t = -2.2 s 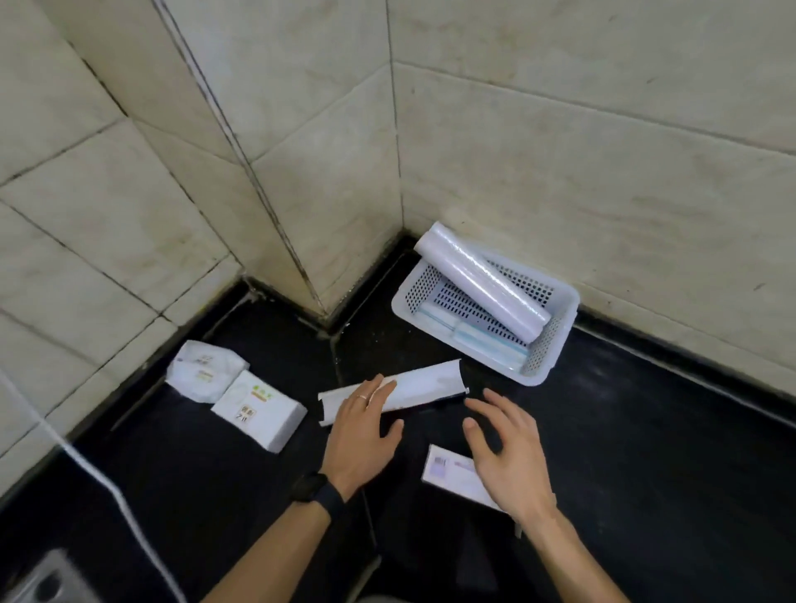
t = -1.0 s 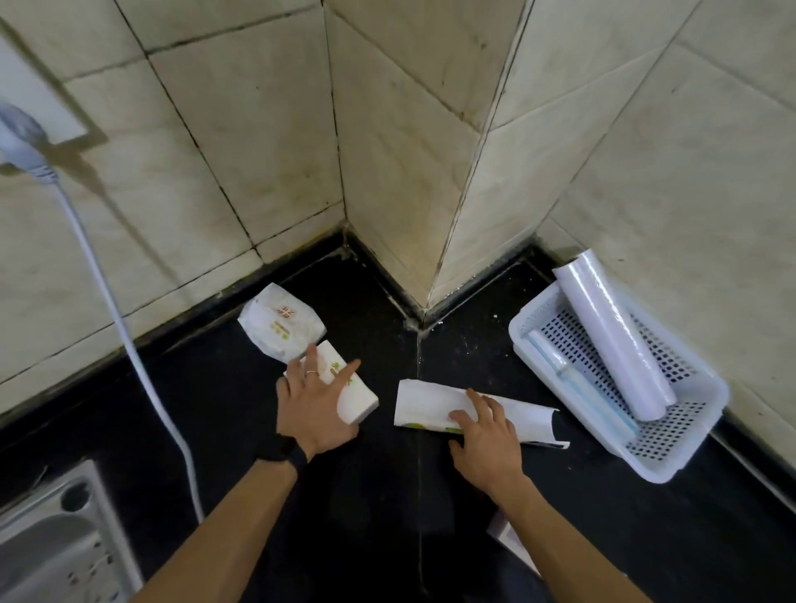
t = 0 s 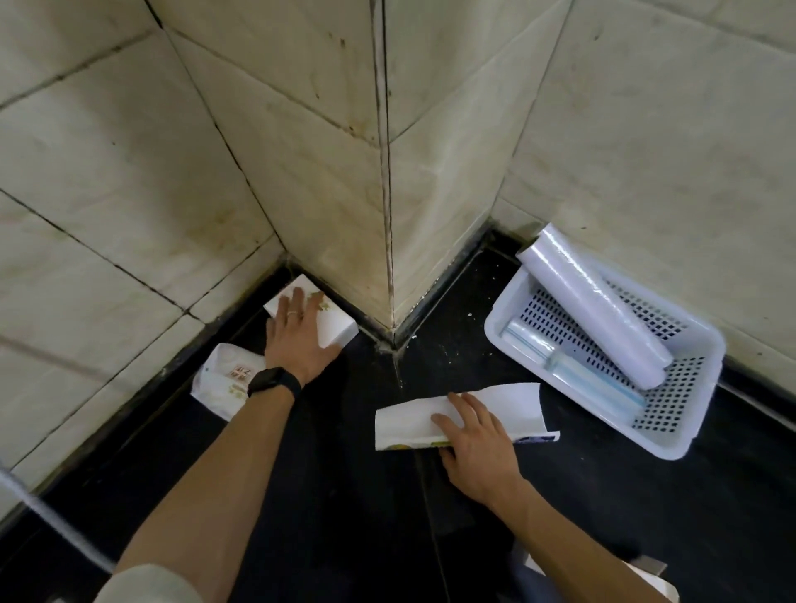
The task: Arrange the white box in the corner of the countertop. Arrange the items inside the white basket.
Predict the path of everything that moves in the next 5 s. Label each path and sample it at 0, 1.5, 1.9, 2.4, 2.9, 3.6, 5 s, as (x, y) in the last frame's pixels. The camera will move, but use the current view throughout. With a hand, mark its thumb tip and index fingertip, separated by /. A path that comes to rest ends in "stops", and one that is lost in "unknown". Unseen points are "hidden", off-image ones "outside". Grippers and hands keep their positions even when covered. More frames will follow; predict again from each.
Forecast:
small white printed box: (313, 313) (252, 332) (252, 332) (279, 326) (301, 325) (321, 326) (321, 326)
soft white tissue pack: (228, 379) (252, 355) (317, 314) (306, 300) (301, 289) (289, 295) (289, 295)
bundle of clear zip bags: (529, 342) (529, 342) (529, 342) (529, 342) (529, 342) (529, 342) (560, 345)
left hand: (340, 342)/(313, 293) (287, 370)/(210, 327) (335, 354)/(313, 282) (327, 331)/(296, 269) (331, 319)/(287, 253) (541, 431)/(528, 358) (537, 354)/(537, 329)
right hand: (448, 464)/(441, 428) (360, 427)/(371, 382) (363, 423)/(371, 381) (337, 308)/(324, 314) (334, 309)/(326, 305) (622, 468)/(629, 425) (601, 402)/(608, 390)

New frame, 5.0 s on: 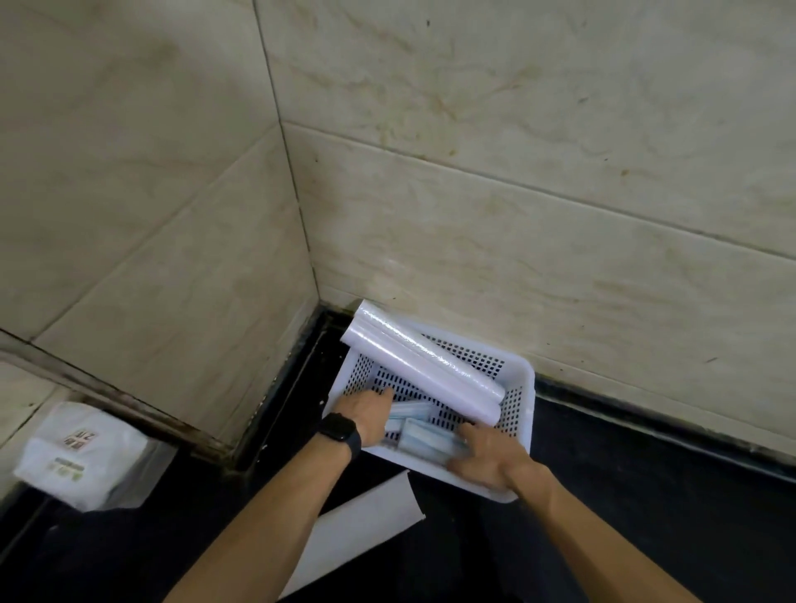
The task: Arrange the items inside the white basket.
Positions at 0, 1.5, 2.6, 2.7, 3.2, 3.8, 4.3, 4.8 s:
pale lilac plastic roll: (422, 374) (422, 374) (423, 373) (413, 368) (427, 381) (440, 351) (427, 344) (427, 344)
shiny clear plastic wrap roll: (432, 351) (432, 351) (425, 351) (420, 347) (417, 337) (418, 361) (416, 366) (417, 368)
bundle of clear zip bags: (438, 445) (400, 436) (394, 431) stops
left hand: (383, 430)/(380, 402) (387, 419)/(396, 419) (378, 353)/(378, 337) (374, 326)/(352, 302) (372, 332)/(355, 316) (360, 297)/(372, 326) (367, 334)/(355, 310) (366, 334)/(344, 308)
right hand: (446, 461)/(456, 442) (503, 477)/(531, 435) (484, 414)/(494, 390) (466, 390)/(470, 370) (453, 372)/(455, 359) (455, 399)/(454, 372) (484, 429)/(471, 366) (485, 415)/(481, 368)

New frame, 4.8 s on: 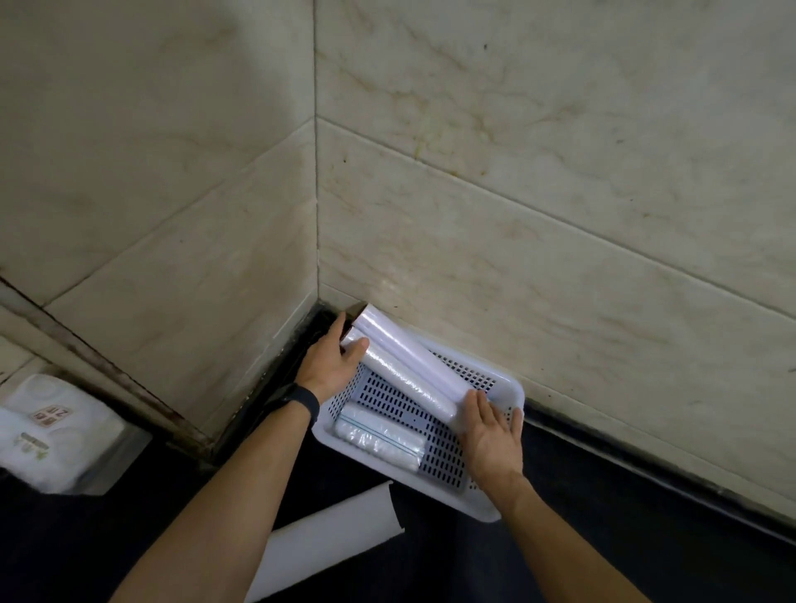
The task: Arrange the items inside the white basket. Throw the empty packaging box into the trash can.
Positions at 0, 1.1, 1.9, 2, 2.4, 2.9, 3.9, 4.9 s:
long white printed packaging sleeve: (321, 541) outside outside outside hidden hidden hidden outside
left hand: (366, 339)/(345, 310) outside outside outside unknown
right hand: (473, 433)/(474, 386) outside unknown

